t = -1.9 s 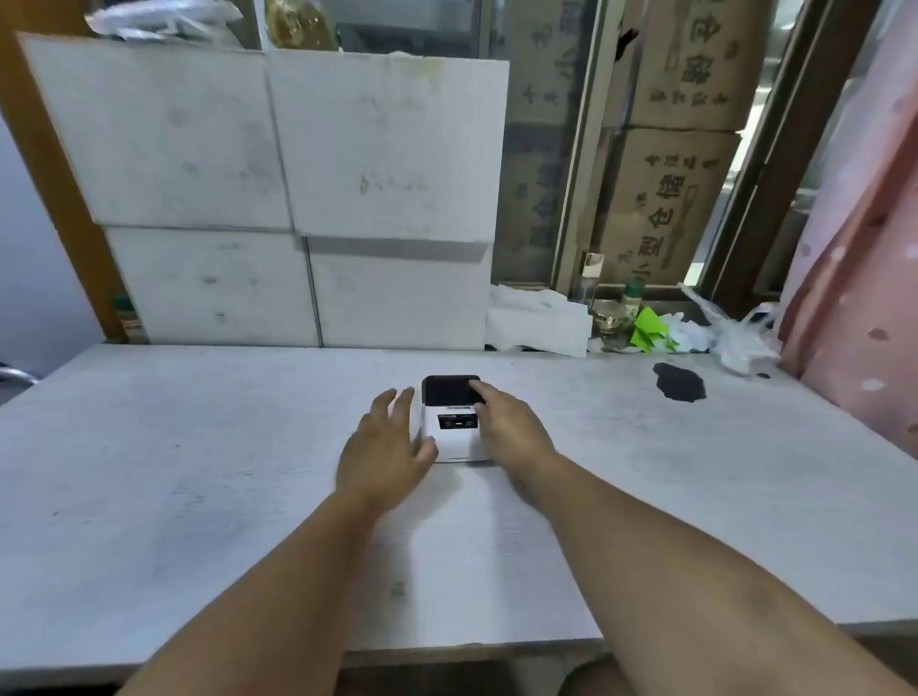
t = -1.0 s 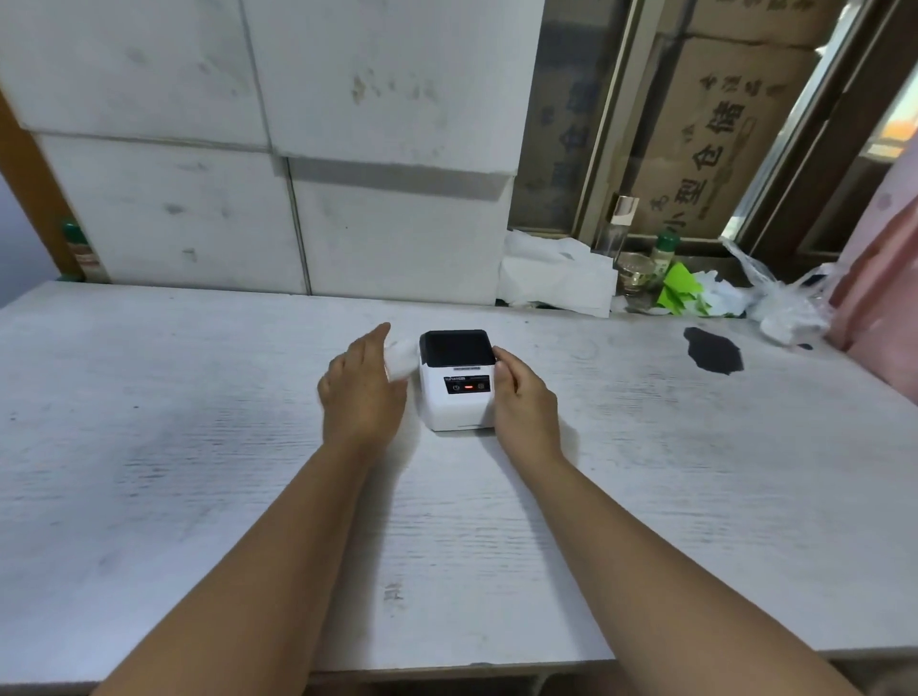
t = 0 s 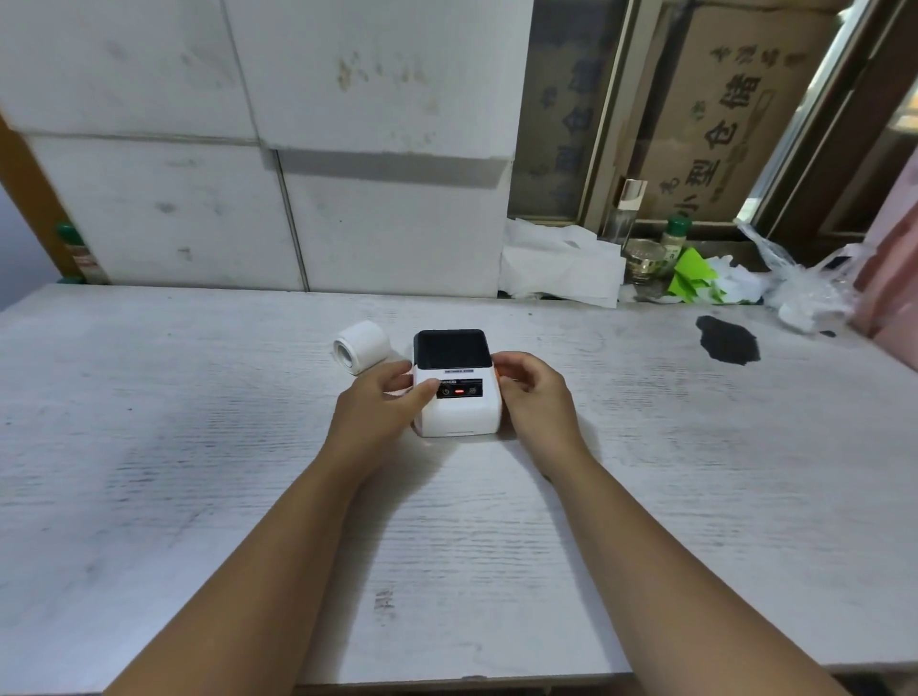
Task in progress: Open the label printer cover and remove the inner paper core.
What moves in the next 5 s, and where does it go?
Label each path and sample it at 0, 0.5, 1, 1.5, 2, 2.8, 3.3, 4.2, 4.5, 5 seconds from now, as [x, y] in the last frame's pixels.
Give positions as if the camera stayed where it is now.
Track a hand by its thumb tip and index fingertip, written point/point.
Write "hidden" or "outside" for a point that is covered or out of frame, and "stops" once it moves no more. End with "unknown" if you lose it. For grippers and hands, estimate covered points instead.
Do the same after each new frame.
white label printer with black cover: [456, 382] [457, 387] [459, 388] [460, 390] [463, 396] [464, 392] [462, 400] [459, 413] stops
small white paper core: hidden hidden hidden hidden hidden hidden hidden hidden [470, 340] [537, 380]
left hand: [435, 377]/[423, 357] [434, 391]/[445, 364] [439, 385]/[411, 356] [442, 389]/[449, 376] [436, 370]/[423, 373] [430, 374]/[423, 324] [434, 368]/[444, 354] [439, 383]/[448, 368] [435, 386]/[440, 360] [455, 377]/[452, 368]
right hand: [503, 379]/[487, 357] [504, 385]/[493, 339] [496, 388]/[495, 364] [500, 387]/[489, 375] [499, 375]/[494, 369] [497, 380]/[493, 332] [485, 369]/[472, 351] [456, 397]/[438, 401] [464, 345]/[458, 337] [536, 378]/[538, 363]

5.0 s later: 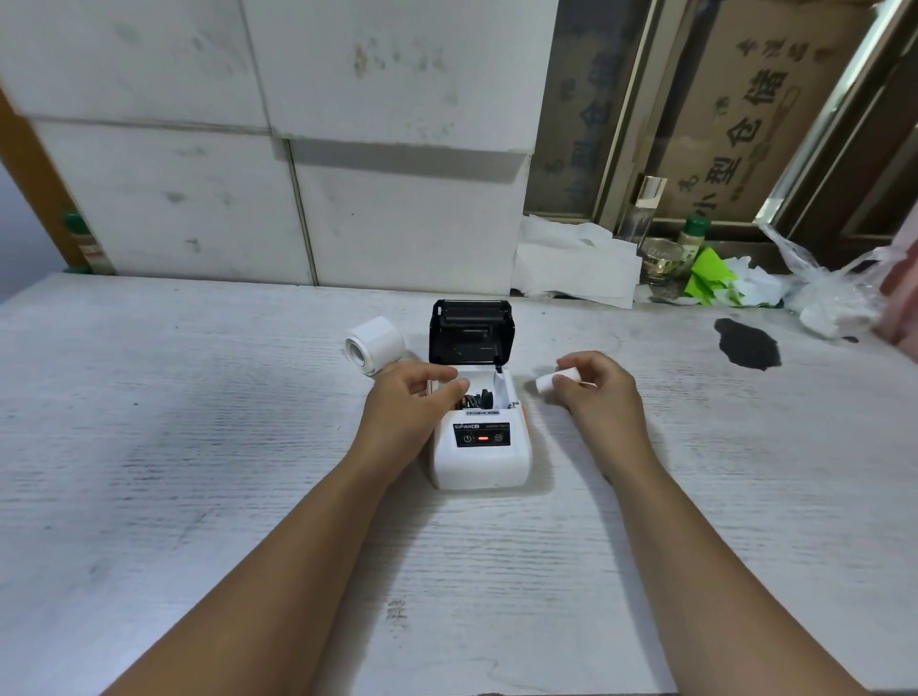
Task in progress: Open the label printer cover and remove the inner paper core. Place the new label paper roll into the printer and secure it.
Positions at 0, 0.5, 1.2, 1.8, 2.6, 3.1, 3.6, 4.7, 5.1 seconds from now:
white label printer with black cover: [478, 412] [480, 414] [485, 417] [485, 417] [485, 417] [485, 417] [485, 417] [483, 421] [495, 425]
white label paper roll: [374, 344] [374, 344] [374, 344] [389, 330] [499, 351] [508, 336] [504, 351] [489, 367] [488, 375]
left hand: [470, 377]/[467, 368] [445, 377]/[462, 373] [385, 357]/[329, 318] [405, 336]/[383, 320] [511, 390]/[479, 287] [501, 362]/[492, 328] [503, 360]/[499, 333] [494, 379]/[472, 307] [497, 384]/[468, 295]
right hand: [553, 379]/[555, 364] [595, 395]/[563, 376] [536, 373]/[522, 372] [525, 375]/[511, 376] [535, 327]/[491, 336] [507, 350]/[533, 310] [479, 371]/[509, 326] [495, 389]/[482, 389] [499, 395]/[504, 391]

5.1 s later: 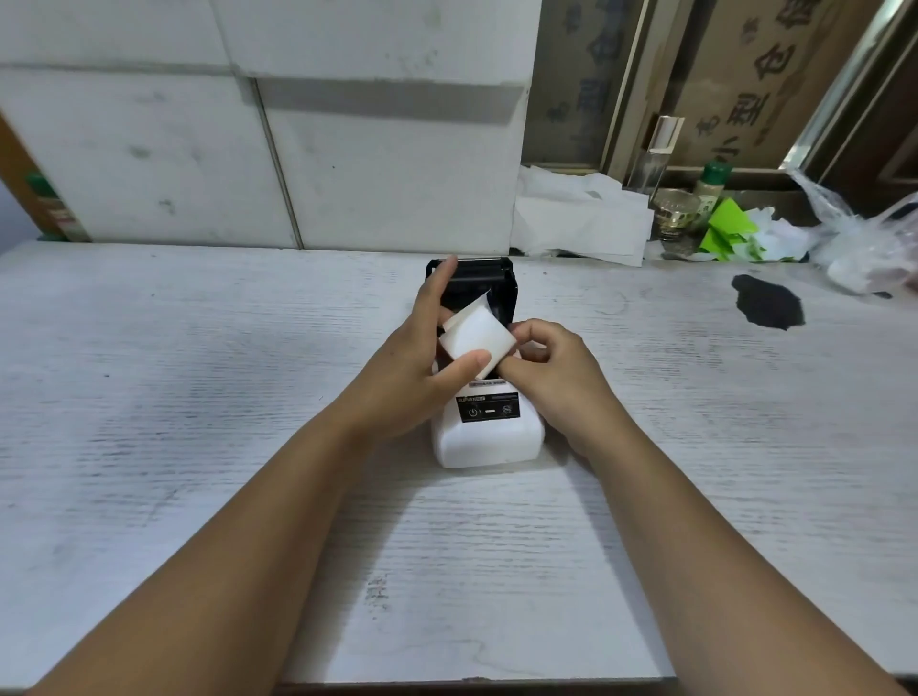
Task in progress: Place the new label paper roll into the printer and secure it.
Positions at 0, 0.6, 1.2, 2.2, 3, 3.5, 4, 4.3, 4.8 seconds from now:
white label printer with black cover: [485, 393] [492, 394] [490, 393] [497, 394] [497, 395] [498, 395] [492, 387] [493, 383] [508, 386]
white label paper roll: [476, 339] [479, 343] [489, 355] [484, 357] [483, 362] [487, 362] [488, 360] [494, 359] [511, 354]
left hand: [487, 349]/[454, 251] [490, 362]/[485, 306] [493, 368]/[496, 301] [496, 357]/[478, 336] [455, 324]/[465, 335] [468, 325]/[473, 331] [449, 354]/[458, 355] [470, 341]/[471, 354] [462, 370]/[468, 378]
right hand: [490, 361]/[497, 357] [516, 358]/[494, 343] [513, 362]/[526, 343] [515, 359]/[520, 339] [503, 350]/[502, 347] [496, 358]/[496, 342] [516, 326]/[519, 270] [517, 297]/[532, 245] [529, 294]/[527, 252]

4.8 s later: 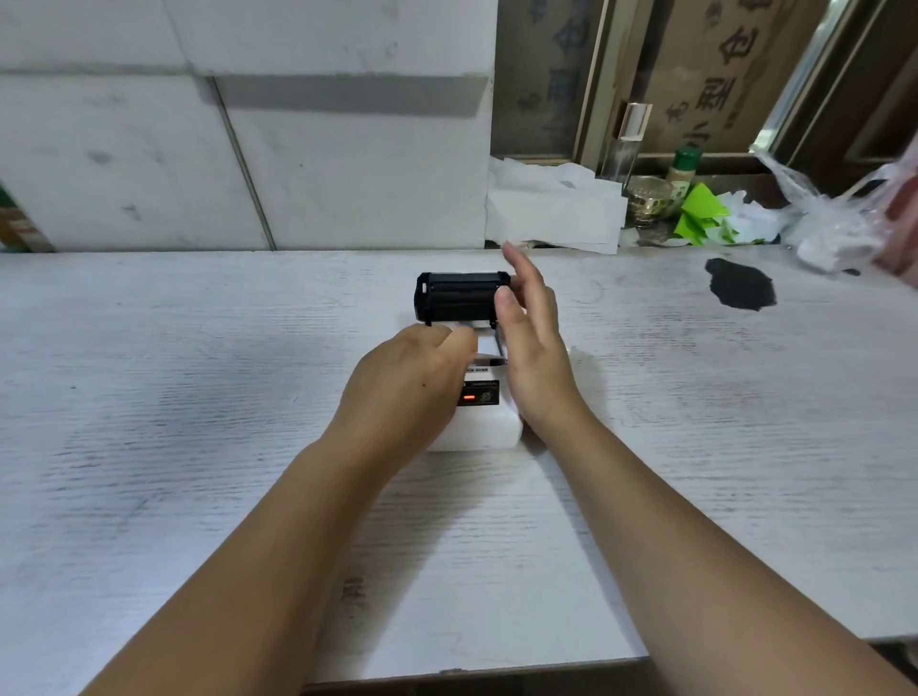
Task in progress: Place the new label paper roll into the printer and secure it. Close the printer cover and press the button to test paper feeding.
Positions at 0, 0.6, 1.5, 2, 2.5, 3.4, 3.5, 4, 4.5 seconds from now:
white label printer with black cover: [478, 377] [478, 383] [477, 384] [469, 383] [467, 382] [454, 362] stops
left hand: [435, 364]/[441, 372] [453, 354]/[448, 368] [455, 350]/[453, 354] [457, 358]/[462, 360] [477, 376]/[467, 343] [439, 361]/[429, 302] [438, 366]/[438, 314] [440, 365]/[427, 307] [439, 366]/[423, 298]
right hand: [497, 284]/[494, 242] [471, 333]/[459, 315] [471, 333]/[462, 310] [466, 332]/[457, 312] [472, 337]/[463, 318] [486, 372]/[462, 287] [480, 384]/[453, 289] [475, 376]/[462, 293] [477, 372]/[477, 294]

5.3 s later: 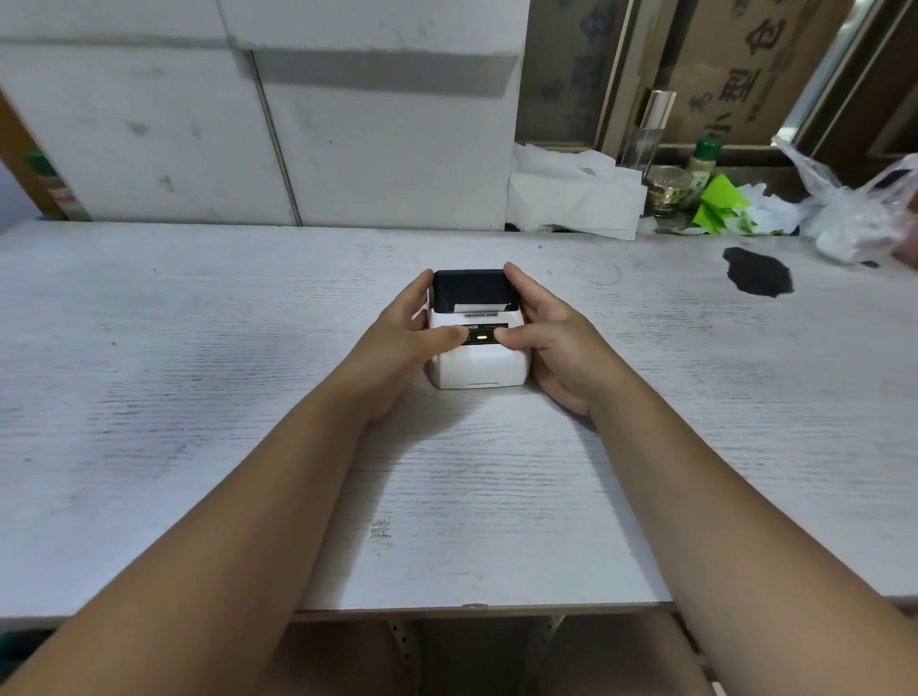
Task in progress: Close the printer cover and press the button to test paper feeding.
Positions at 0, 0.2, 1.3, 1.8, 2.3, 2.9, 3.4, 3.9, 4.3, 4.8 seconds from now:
left hand: [459, 340]/[461, 279] [462, 337]/[456, 274] [462, 332]/[439, 270] [462, 335]/[445, 276] [463, 335]/[444, 274] [463, 334]/[444, 272] [464, 333]/[448, 270] [467, 338]/[467, 277] [468, 335]/[466, 278] [432, 326]/[457, 277]
right hand: [498, 343]/[502, 273] [498, 342]/[502, 273] [498, 343]/[498, 275] [498, 343]/[500, 274] [499, 341]/[501, 274] [499, 343]/[501, 273] [498, 341]/[498, 271] [486, 341]/[499, 272] [493, 343]/[499, 272] [516, 327]/[500, 273]

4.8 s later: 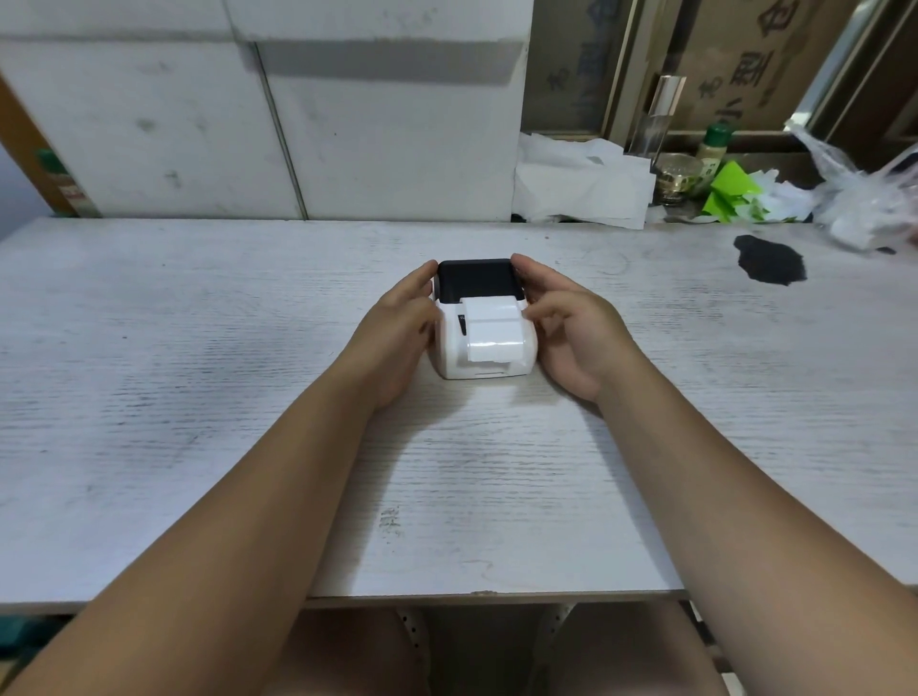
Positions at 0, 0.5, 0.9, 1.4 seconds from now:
left hand: [439, 317]/[463, 268] [470, 320]/[456, 267] [473, 305]/[452, 262] [448, 297]/[456, 260]
right hand: [523, 317]/[507, 263] [504, 317]/[497, 265] [509, 300]/[500, 264] [521, 292]/[509, 265]

